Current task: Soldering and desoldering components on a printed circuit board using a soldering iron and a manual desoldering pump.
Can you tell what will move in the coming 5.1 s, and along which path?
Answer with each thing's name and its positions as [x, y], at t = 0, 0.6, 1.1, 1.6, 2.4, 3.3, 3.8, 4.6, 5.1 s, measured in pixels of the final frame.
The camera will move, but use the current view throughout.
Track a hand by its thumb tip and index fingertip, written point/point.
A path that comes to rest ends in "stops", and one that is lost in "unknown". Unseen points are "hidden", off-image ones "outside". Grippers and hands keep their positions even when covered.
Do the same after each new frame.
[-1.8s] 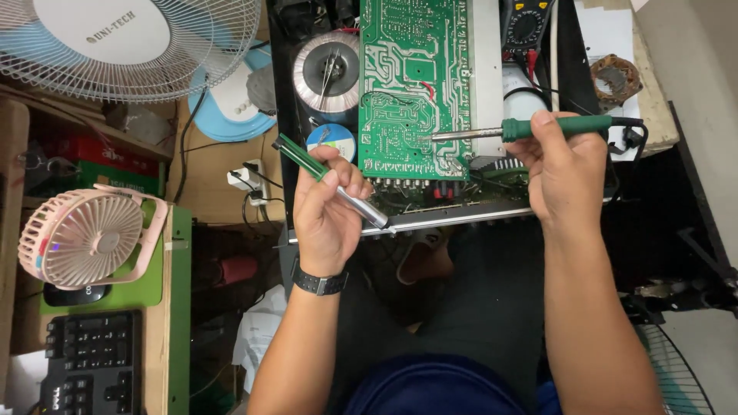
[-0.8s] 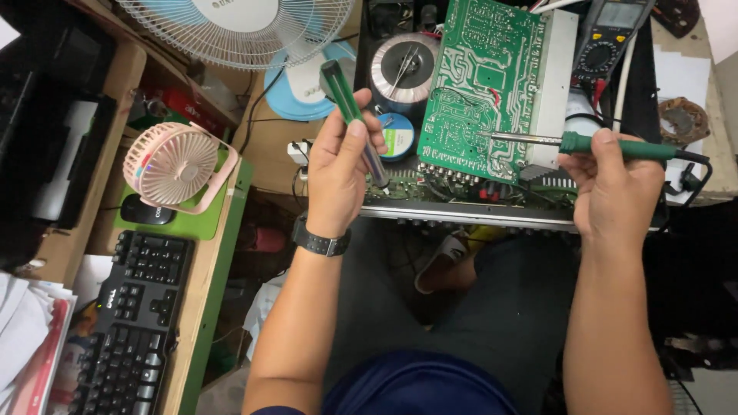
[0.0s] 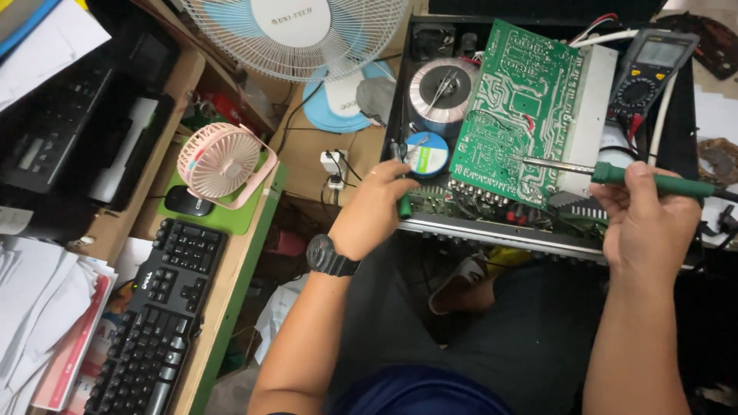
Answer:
green-handled soldering iron: [611, 174] [611, 172] [606, 173] [627, 161] [612, 146] [610, 145] [608, 146] [607, 146] [616, 154]
metal tweezers: [442, 89] [447, 81] [446, 93] [445, 111] [465, 139] [478, 149] stops
left hand: [386, 197]/[416, 186] [436, 107]/[432, 107] [427, 83]/[417, 90] [432, 104]/[430, 112] [480, 146]/[476, 137] [488, 154]/[492, 150] [489, 153]/[491, 152] [490, 152]/[492, 151] [492, 153]/[496, 147]
right hand: [635, 164]/[631, 171] [634, 164]/[634, 171] [631, 163]/[630, 167] [659, 149]/[658, 158] [634, 127]/[636, 135] [632, 127]/[632, 133] [629, 126]/[630, 132] [629, 129]/[632, 135] [641, 138]/[638, 148]

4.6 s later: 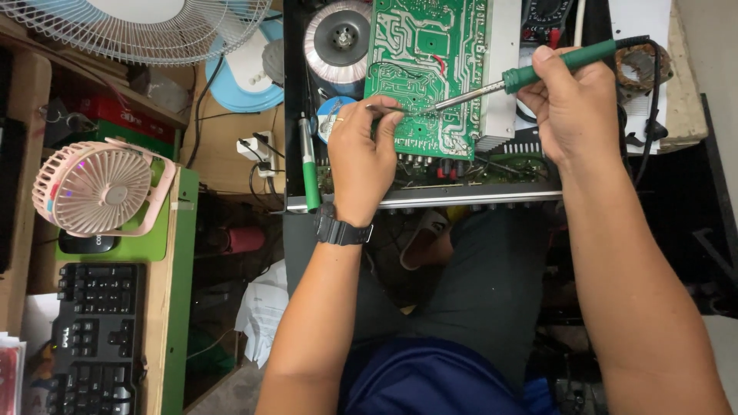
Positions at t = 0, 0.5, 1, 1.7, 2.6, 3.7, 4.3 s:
green-handled soldering iron: [521, 77] [530, 85] [536, 106] [531, 113] [525, 110] stops
metal tweezers: [385, 110] [380, 110] [390, 42] [391, 66] [400, 70] [372, 85] [396, 91]
left hand: [394, 113]/[396, 111] [392, 116]/[394, 108] [401, 49]/[404, 57] [399, 75]/[397, 78] [404, 76]/[400, 61] [378, 100]/[366, 89] [389, 94]/[401, 91]
right hand: [540, 53]/[544, 59] [553, 62]/[551, 74] [559, 92]/[561, 97] [565, 103]/[564, 108] [561, 93]/[563, 101] stops

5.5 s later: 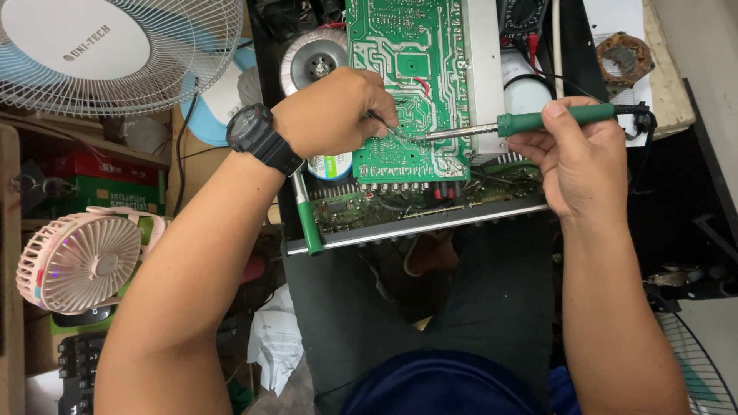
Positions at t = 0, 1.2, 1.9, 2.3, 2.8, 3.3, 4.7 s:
green-handled soldering iron: [515, 123] [513, 149] [478, 213] [476, 212] [473, 213] stops
right hand: [548, 105]/[552, 111] [540, 148]/[542, 142] [485, 242]/[493, 225] [482, 238]/[493, 224] [475, 240]/[488, 225] [472, 240]/[487, 226] [471, 240]/[481, 230]

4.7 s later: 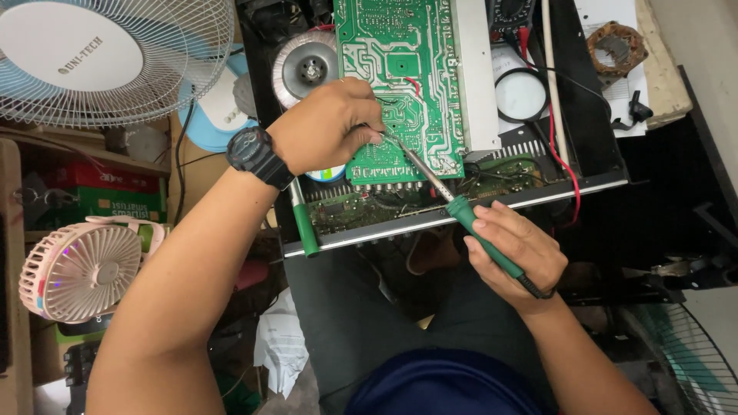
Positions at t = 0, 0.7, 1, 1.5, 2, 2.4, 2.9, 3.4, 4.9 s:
metal tweezers: [378, 134] [379, 135] [379, 135] [378, 134] [373, 129] [374, 129] [356, 137] [369, 143] [384, 147]
left hand: [381, 134]/[377, 134] [380, 135]/[376, 137] [382, 135]/[376, 138] [382, 136]/[376, 137] [380, 138]/[379, 130] [379, 136]/[378, 130] [361, 141]/[355, 135] [376, 146]/[372, 141] [372, 147]/[372, 148]

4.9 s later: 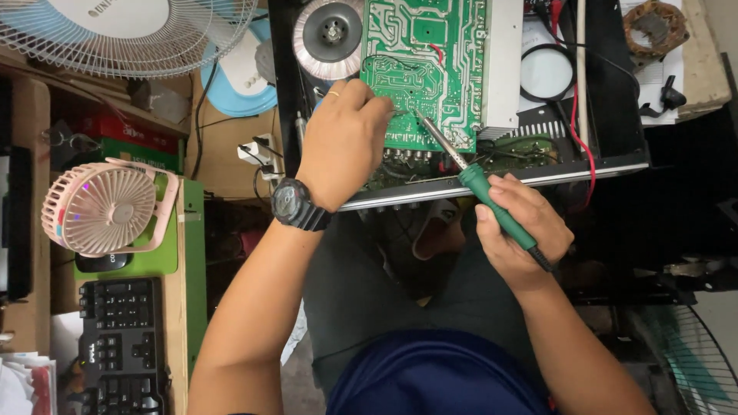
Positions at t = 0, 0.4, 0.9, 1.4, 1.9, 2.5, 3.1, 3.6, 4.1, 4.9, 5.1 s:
metal tweezers: [397, 112] [398, 109] [397, 110] [397, 109] [398, 110] [397, 110] [401, 110] [397, 105] [382, 103] hidden hidden
left hand: [385, 110]/[384, 112] [388, 109]/[387, 108] [386, 108]/[387, 112] [386, 110]/[388, 111] [385, 113]/[386, 111] [385, 113]/[387, 110] [382, 112]/[390, 107] [377, 111]/[387, 105] [385, 108]/[375, 104] [397, 131]/[393, 138] [397, 130]/[394, 139]

